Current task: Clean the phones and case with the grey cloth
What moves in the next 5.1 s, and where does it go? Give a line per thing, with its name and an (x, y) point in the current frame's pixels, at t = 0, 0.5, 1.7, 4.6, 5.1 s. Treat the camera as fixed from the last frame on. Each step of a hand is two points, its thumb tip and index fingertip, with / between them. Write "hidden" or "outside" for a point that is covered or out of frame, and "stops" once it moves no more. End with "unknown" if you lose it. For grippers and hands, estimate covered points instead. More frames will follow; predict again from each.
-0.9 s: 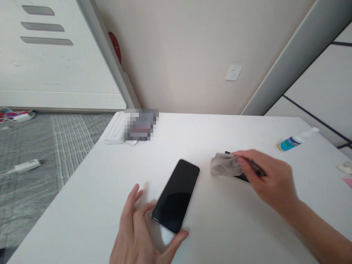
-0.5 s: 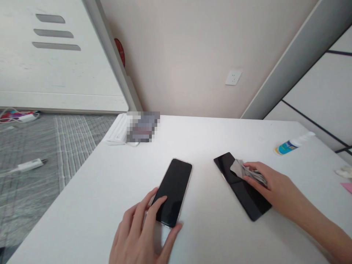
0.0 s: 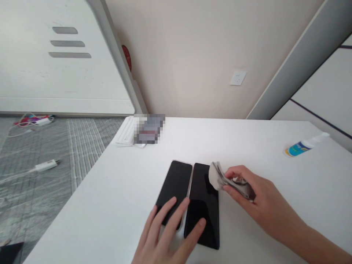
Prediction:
grey cloth: (224, 179) (189, 188) (180, 199) (203, 187) (193, 202)
white phone with black screen: (203, 205) hidden (201, 198) (206, 197) (202, 198)
right hand: (224, 184)/(224, 180) (208, 232)/(194, 195) (208, 239)/(190, 190) (220, 220)/(198, 205) (219, 223)/(193, 215)

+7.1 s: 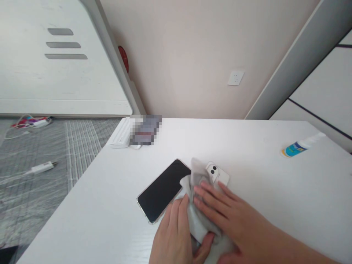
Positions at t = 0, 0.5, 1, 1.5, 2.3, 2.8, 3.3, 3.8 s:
grey cloth: (199, 199) (204, 203) (222, 178) (194, 207) (211, 171) (200, 199) (213, 170) (198, 206)
left hand: (205, 229)/(187, 200) (207, 230)/(188, 199) (206, 226)/(188, 196) (189, 233)/(185, 190) (201, 224)/(186, 189) (199, 225)/(186, 188) (200, 225)/(185, 188) (197, 227)/(188, 190)
right hand: (211, 260)/(196, 197) (219, 251)/(205, 200) (223, 249)/(216, 190) (212, 255)/(192, 229) (218, 229)/(210, 180) (222, 260)/(202, 194) (217, 218)/(210, 174) (223, 263)/(201, 217)

